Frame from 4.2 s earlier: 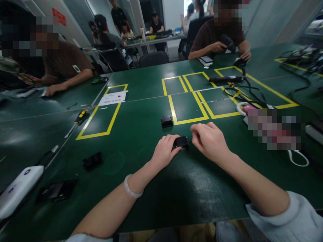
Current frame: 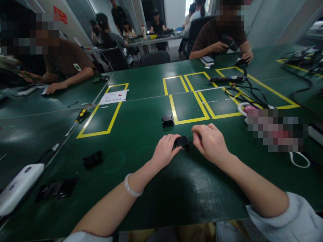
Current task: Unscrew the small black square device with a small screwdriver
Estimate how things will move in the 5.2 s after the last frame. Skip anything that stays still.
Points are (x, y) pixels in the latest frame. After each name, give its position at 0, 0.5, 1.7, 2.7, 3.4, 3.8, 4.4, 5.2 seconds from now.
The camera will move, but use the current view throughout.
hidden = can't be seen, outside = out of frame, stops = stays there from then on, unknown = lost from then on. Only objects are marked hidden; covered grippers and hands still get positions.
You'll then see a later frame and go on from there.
small screwdriver: (194, 141) (194, 140) (193, 134) stops

